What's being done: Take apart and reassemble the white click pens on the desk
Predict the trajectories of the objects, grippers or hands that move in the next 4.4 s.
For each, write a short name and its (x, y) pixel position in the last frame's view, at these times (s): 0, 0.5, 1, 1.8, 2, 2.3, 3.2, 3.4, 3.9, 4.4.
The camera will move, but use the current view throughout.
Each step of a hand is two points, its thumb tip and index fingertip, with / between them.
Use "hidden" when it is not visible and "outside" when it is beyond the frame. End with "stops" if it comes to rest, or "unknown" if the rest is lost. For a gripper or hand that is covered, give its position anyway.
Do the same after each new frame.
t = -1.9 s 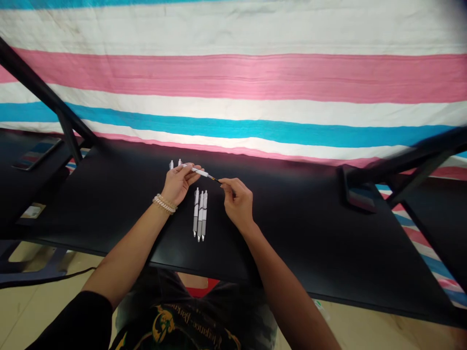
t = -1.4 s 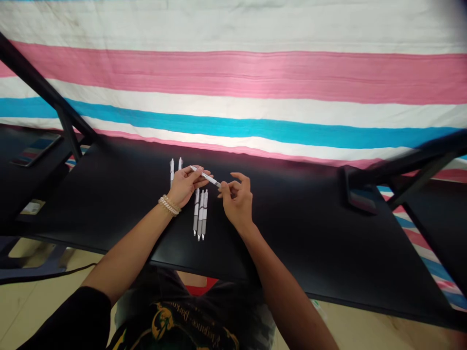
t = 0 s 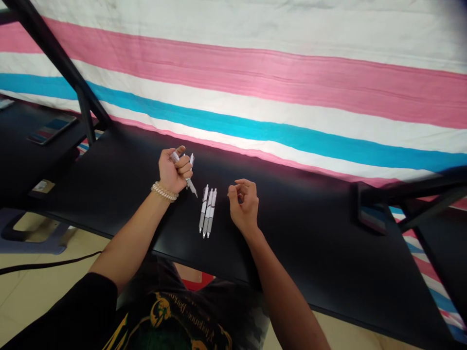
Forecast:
white click pen with grey grip: (185, 176) (165, 167) (188, 168) stops
white click pen with grey grip: (212, 213) (212, 213) (223, 204) (222, 177) (223, 178) (223, 176) (213, 168) (220, 173) (223, 178) (220, 178)
left hand: (177, 145)/(184, 149) (146, 135)/(156, 142) (178, 145)/(172, 142) (213, 164)/(211, 165) (212, 163)/(210, 165) (211, 163)/(210, 164) (202, 158)/(202, 160) (207, 161)/(206, 162) (213, 164)/(211, 166) (211, 162)/(210, 164)
right hand: (232, 187)/(236, 182) (215, 217)/(213, 210) (221, 205)/(222, 205) (230, 187)/(229, 179) (233, 185)/(231, 180) (234, 184)/(233, 177) (248, 183)/(239, 178) (242, 184)/(233, 180) (233, 186)/(239, 174) (234, 185)/(240, 178)

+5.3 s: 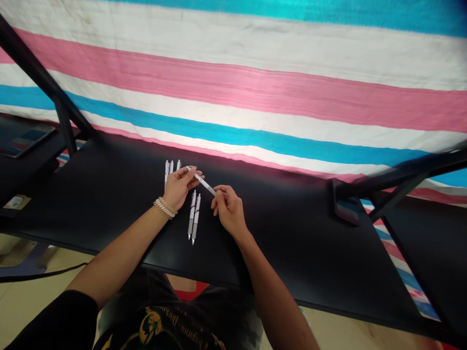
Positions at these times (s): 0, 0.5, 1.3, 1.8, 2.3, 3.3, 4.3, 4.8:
white click pen with grey grip: (205, 184) (167, 184) (162, 180) stops
white click pen with grey grip: (196, 219) (196, 219) (196, 218) (209, 205) (206, 185) (205, 182) (210, 188) (211, 185)
left hand: (196, 168)/(196, 168) (159, 152)/(166, 154) unknown
right hand: (216, 191)/(215, 188) (215, 192)/(217, 187) (196, 221)/(197, 215) (206, 205)/(207, 203) (217, 189)/(212, 196) (218, 188)/(215, 184) (216, 192)/(216, 188) (216, 191)/(220, 182)

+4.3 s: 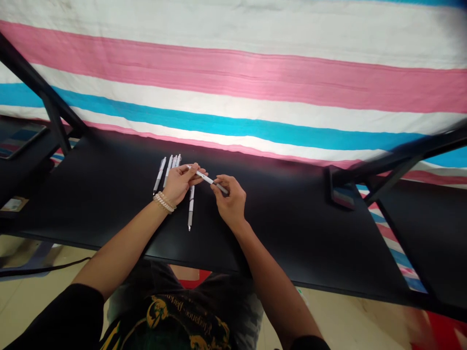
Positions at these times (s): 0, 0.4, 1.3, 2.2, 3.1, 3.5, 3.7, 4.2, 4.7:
white click pen with grey grip: (208, 180) (209, 178) (203, 174) (200, 178) (129, 170) (157, 175) stops
white click pen with grey grip: (191, 207) (191, 207) (191, 207) (191, 207) (191, 207) (198, 195) (201, 186) (205, 178) (204, 174)
left hand: (199, 164)/(200, 167) (197, 163)/(199, 166) (193, 160)/(194, 164) (186, 156)/(189, 163) (106, 143)/(115, 148) (131, 137)/(144, 146) (157, 141)/(164, 151) (194, 163)/(197, 163) (192, 162)/(192, 164)
right hand: (215, 184)/(215, 180) (214, 183)/(218, 174) (217, 184)/(216, 179) (210, 187)/(210, 185) (197, 204)/(194, 193) (200, 206)/(197, 204) (202, 195)/(203, 193) (211, 184)/(210, 182) (215, 182)/(213, 177)

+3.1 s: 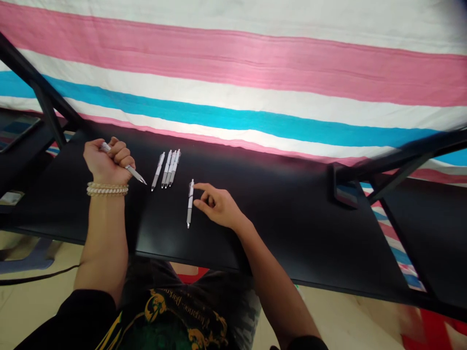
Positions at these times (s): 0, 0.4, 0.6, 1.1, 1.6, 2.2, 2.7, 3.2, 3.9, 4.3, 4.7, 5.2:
white click pen with grey grip: (124, 164) (154, 171) stops
white click pen with grey grip: (190, 203) (197, 192) (200, 182) (205, 174) (204, 170) (202, 168) (202, 169) (201, 168) (202, 170) stops
left hand: (101, 136)/(110, 141) (127, 130)/(142, 139) (154, 134)/(162, 145) (193, 158)/(196, 158) (191, 156)/(192, 159) (190, 155)/(192, 157) (189, 154)/(191, 156) (186, 153)/(189, 156) (191, 156)/(191, 159) (189, 155)/(190, 159) (190, 156)/(191, 160) (196, 159)/(196, 162)
right hand: (196, 201)/(193, 189) (199, 202)/(196, 201) (201, 191)/(202, 190) (211, 180)/(210, 178) (215, 178)/(213, 173) (217, 178)/(216, 172) (216, 179)/(214, 173) (219, 174)/(218, 171) (216, 178)/(213, 177) (216, 179)/(209, 175) (216, 179)/(210, 175) (217, 180)/(225, 165)

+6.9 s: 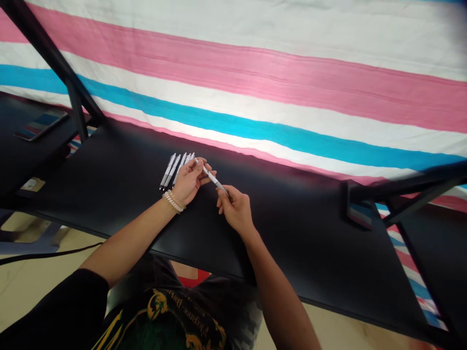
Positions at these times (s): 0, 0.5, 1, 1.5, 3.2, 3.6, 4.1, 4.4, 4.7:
white click pen with grey grip: (180, 169) (180, 169) (180, 169) (180, 169) (180, 169) (184, 172) (197, 184) (214, 208) (213, 215)
white click pen with grey grip: (171, 172) (171, 172) (171, 172) (171, 172) (171, 172) (178, 172) (192, 183) (211, 206) (209, 214)
white click pen with grey grip: (167, 171) (167, 171) (167, 171) (167, 171) (167, 171) (174, 169) (188, 182) (207, 204) (205, 211)
white click pen with grey grip: (213, 179) (191, 182) (180, 176) (179, 175) (160, 175) (169, 169) (182, 188) (191, 200) (200, 213)
white click pen with grey grip: (186, 161) (186, 161) (186, 161) (186, 161) (186, 161) (191, 174) (202, 186) (219, 213) (218, 216)
white click pen with grey grip: (191, 158) (191, 158) (191, 158) (191, 158) (191, 158) (194, 173) (205, 186) (225, 213) (226, 219)
left hand: (205, 159)/(205, 162) (187, 153)/(192, 160) (168, 143)/(177, 150) (165, 143)/(174, 149) (166, 153)/(166, 151) (188, 181)/(182, 159) (201, 195)/(201, 177) (221, 224)/(220, 196) (214, 249)/(214, 203)
right hand: (218, 189)/(215, 191) (222, 186)/(218, 183) (221, 185)/(217, 185) (218, 186)/(215, 187) (198, 203)/(196, 198) (196, 205)/(195, 202) (211, 196)/(209, 192) (224, 194)/(218, 186) (222, 194)/(217, 188)

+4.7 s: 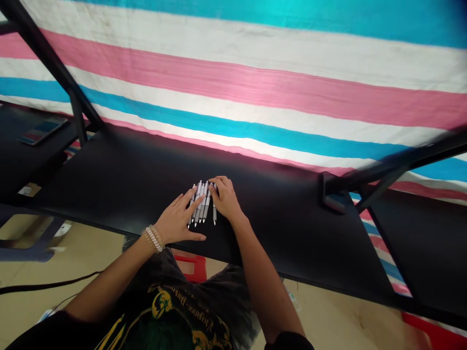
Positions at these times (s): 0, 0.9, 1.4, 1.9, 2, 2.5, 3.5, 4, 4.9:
white click pen with grey grip: (214, 204) (210, 203) (210, 202) (210, 203) (210, 203) (213, 202) (213, 202) (213, 202) (208, 178)
left hand: (205, 234)/(204, 193) (208, 226)/(208, 188) (208, 227)/(208, 189) (208, 227)/(209, 189) (208, 227)/(209, 189) (205, 216)/(205, 184) (196, 161)/(194, 165) (198, 166)/(195, 172) (203, 164)/(207, 164)
right hand: (211, 185)/(207, 181) (206, 183)/(202, 177) (205, 184)/(203, 176) (208, 183)/(205, 178) (208, 182)/(205, 177) (220, 189)/(224, 180) (213, 208)/(212, 202) (213, 208)/(213, 201) (215, 187)/(211, 183)

